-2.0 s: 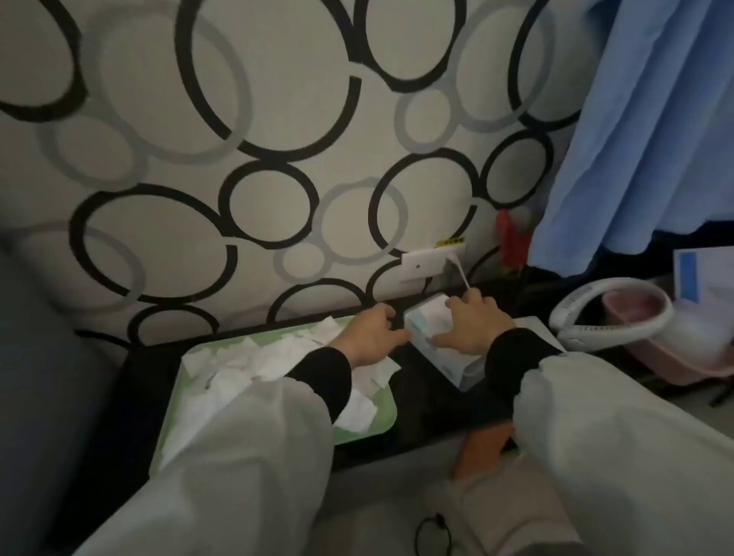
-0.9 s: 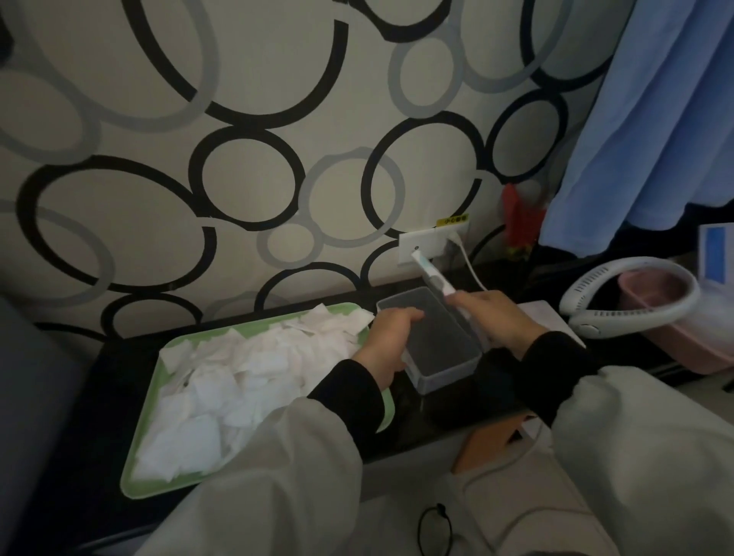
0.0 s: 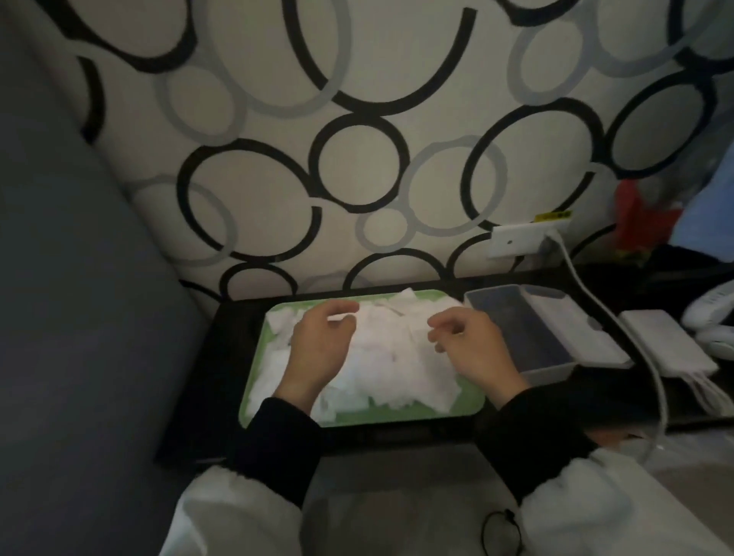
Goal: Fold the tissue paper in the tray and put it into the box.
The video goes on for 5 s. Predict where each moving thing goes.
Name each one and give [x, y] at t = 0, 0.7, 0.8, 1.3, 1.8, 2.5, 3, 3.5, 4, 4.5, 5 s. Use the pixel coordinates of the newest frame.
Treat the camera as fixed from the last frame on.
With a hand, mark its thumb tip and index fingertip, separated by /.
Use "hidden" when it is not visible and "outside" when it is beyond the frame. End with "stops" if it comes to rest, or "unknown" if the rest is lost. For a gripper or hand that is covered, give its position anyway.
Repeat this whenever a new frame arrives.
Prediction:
white tissue square: hidden hidden hidden [369, 319] [350, 321] [330, 344] [344, 342] [349, 334] [342, 337] [343, 339] [365, 349]
white tissue square: hidden hidden hidden hidden hidden [387, 343] [368, 321] [357, 330] hidden hidden hidden
white tissue square: hidden hidden hidden hidden hidden hidden hidden hidden [387, 376] [389, 350] [375, 346]
left hand: [350, 319]/[361, 307] [324, 328]/[326, 315] [327, 329]/[327, 315] [356, 318]/[360, 306] [347, 327]/[351, 318] [326, 338]/[327, 332] [342, 336]/[343, 332] [347, 329]/[357, 322] [336, 331]/[337, 326] [339, 332]/[339, 328] [367, 341]/[371, 332]
right hand: [438, 333]/[429, 327] [376, 326]/[373, 318] [380, 321]/[376, 318] [398, 317]/[390, 316] [352, 329]/[350, 326] [374, 347]/[375, 347] [373, 319]/[372, 309] [358, 336]/[368, 322] [380, 369]/[389, 353] [390, 340]/[398, 338] [375, 341]/[380, 320]

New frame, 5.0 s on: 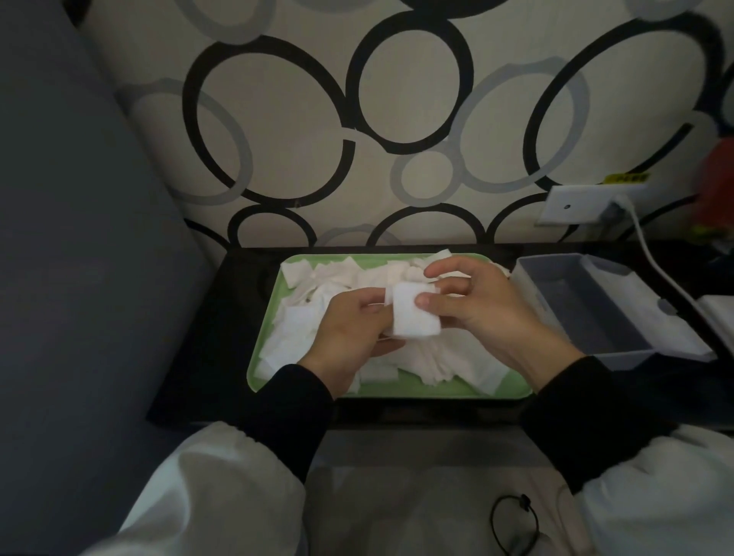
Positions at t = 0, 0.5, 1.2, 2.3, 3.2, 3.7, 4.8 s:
white tissue square: [404, 312] [422, 315] [451, 305] [458, 309] [477, 333] [475, 338] [444, 313]
white tissue square: hidden hidden [515, 330] [520, 284] [491, 326] [482, 335] hidden
left hand: [406, 302]/[412, 292] [423, 309]/[423, 297] [446, 298]/[447, 289] [457, 304]/[453, 292] [477, 307]/[480, 309] [471, 318]/[481, 317] [441, 297]/[440, 290]
right hand: [418, 302]/[424, 279] [437, 297]/[451, 283] [529, 314]/[523, 315] [521, 300]/[525, 271] [504, 331]/[492, 295] [496, 339]/[487, 294] [486, 334]/[493, 300]

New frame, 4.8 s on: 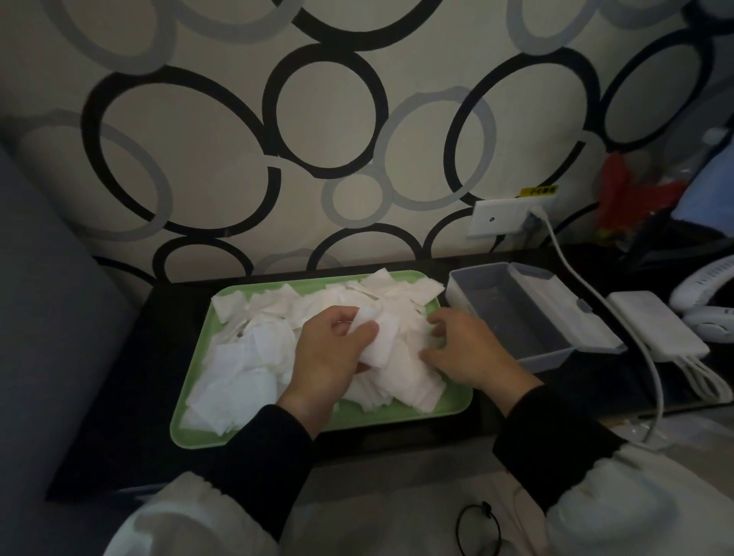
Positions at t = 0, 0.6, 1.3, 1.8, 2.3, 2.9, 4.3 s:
white tissue square: [376, 336] [372, 337] [369, 339] [340, 346] [191, 353] [196, 350] [196, 349]
white tissue square: [429, 343] [420, 329] [381, 334] [343, 342] hidden hidden hidden
left hand: [372, 320]/[371, 312] [368, 322]/[368, 315] [372, 325]/[365, 317] [312, 317]/[335, 322] [179, 343]/[184, 330] [184, 340]/[189, 326] [186, 339]/[186, 327]
right hand: [422, 351]/[428, 316] [419, 326]/[429, 323] [375, 326]/[372, 327] [345, 340]/[352, 349] [283, 357]/[277, 359] [264, 383]/[264, 373] [268, 339]/[276, 316]

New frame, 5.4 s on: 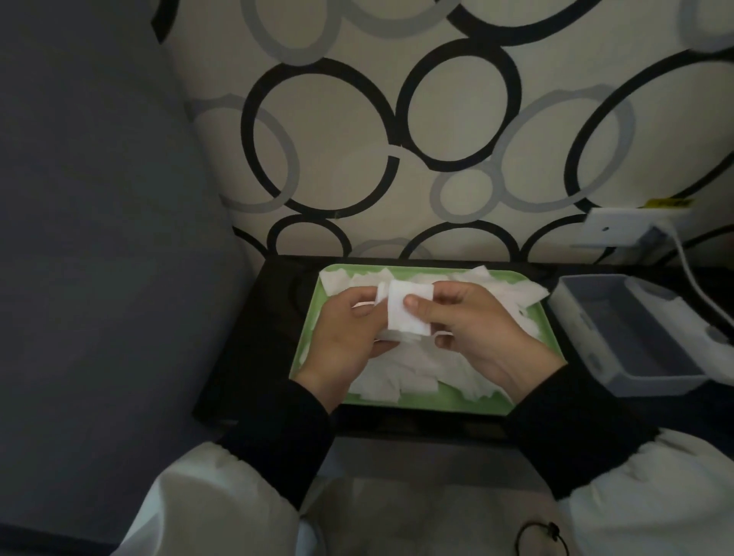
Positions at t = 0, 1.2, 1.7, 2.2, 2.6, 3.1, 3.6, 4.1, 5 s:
white tissue square: [401, 311] [654, 278] [621, 291] [620, 294] [623, 295] [629, 298] stops
small bunch of white tissue squares: hidden hidden hidden hidden hidden [495, 358] [494, 351] [480, 316] [479, 308]
left hand: [393, 295]/[396, 291] [616, 340]/[617, 314] [638, 358]/[628, 344] [621, 349]/[613, 333] [506, 324]/[512, 322] [442, 331]/[449, 333] [465, 337]/[467, 326] [480, 315]/[474, 302] [454, 300]/[466, 295]
right hand: [404, 300]/[406, 302] [655, 283]/[664, 269] [620, 281]/[606, 275] [638, 281]/[618, 273] [572, 287]/[567, 283] [493, 371]/[506, 332] [506, 338]/[512, 342] [497, 330]/[499, 308] [498, 320]/[496, 310]

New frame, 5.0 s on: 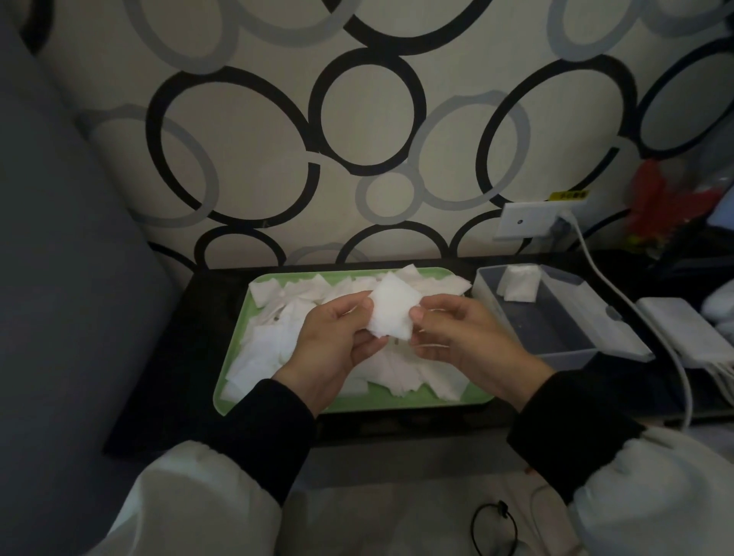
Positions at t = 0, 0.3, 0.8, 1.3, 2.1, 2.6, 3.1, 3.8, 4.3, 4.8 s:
small bunch of white tissue squares: [393, 306] [392, 300] [396, 304] [399, 305] [400, 300] [396, 293] [405, 298] [364, 299] [373, 306] [367, 306]
white tissue square: hidden hidden hidden hidden hidden hidden hidden hidden [414, 332] [425, 288]
left hand: [370, 300]/[381, 294] [359, 291]/[373, 288] [365, 298]/[374, 294] [373, 309]/[391, 297] [371, 298]/[381, 287] [383, 305]/[367, 288] [387, 303]/[391, 293] [361, 290]/[357, 283] [368, 297]/[360, 287] [362, 299]/[354, 289]
right hand: [410, 315]/[410, 306] [409, 326]/[416, 314] [410, 313]/[416, 320] [410, 314]/[405, 321] [413, 311]/[410, 314] [405, 301]/[407, 301] [405, 306]/[416, 313] [443, 309]/[440, 302] [411, 343]/[411, 324] [434, 286]/[431, 282]

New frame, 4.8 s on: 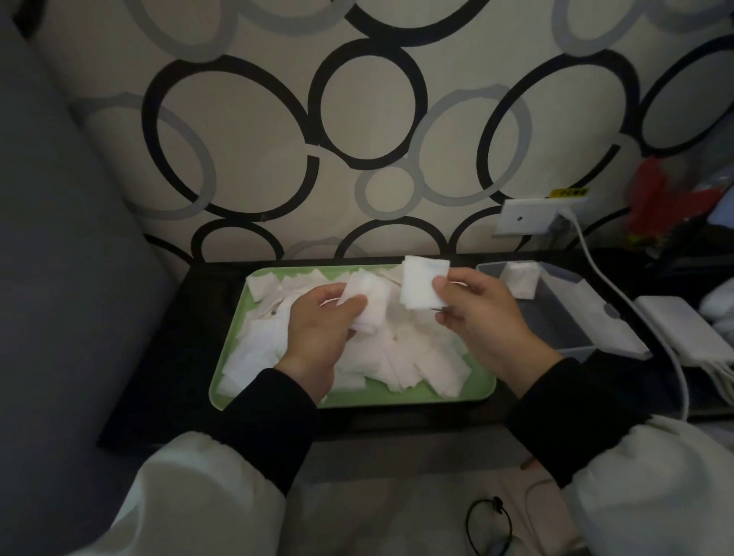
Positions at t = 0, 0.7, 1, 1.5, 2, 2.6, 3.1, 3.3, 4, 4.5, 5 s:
small bunch of white tissue squares: [366, 300] [405, 306] [446, 301] [548, 278] [523, 287] [527, 287] stops
white tissue square: [424, 283] [409, 298] hidden hidden hidden hidden hidden hidden hidden hidden hidden
white tissue square: hidden hidden hidden hidden hidden hidden [440, 371] [441, 361] [400, 327] [387, 325] [391, 327]
white tissue square: hidden hidden hidden hidden hidden hidden hidden hidden [449, 373] [445, 371] [446, 320]
left hand: [361, 294]/[352, 283] [403, 296]/[400, 291] [442, 313]/[433, 290] [520, 310]/[515, 296] [521, 324]/[519, 303] [420, 315]/[430, 309] [386, 327]/[393, 324] [392, 326]/[394, 321] [407, 318]/[406, 312] [392, 312]/[390, 307] [392, 309]/[384, 307]
right hand: [434, 281]/[430, 277] [416, 296]/[418, 291] [448, 301]/[460, 262] [557, 269]/[556, 259] [531, 273]/[519, 267] [472, 300]/[465, 294] [435, 362]/[434, 342] [439, 349]/[441, 345] [431, 310]/[425, 317] [442, 371]/[436, 349] [441, 315]/[439, 308]

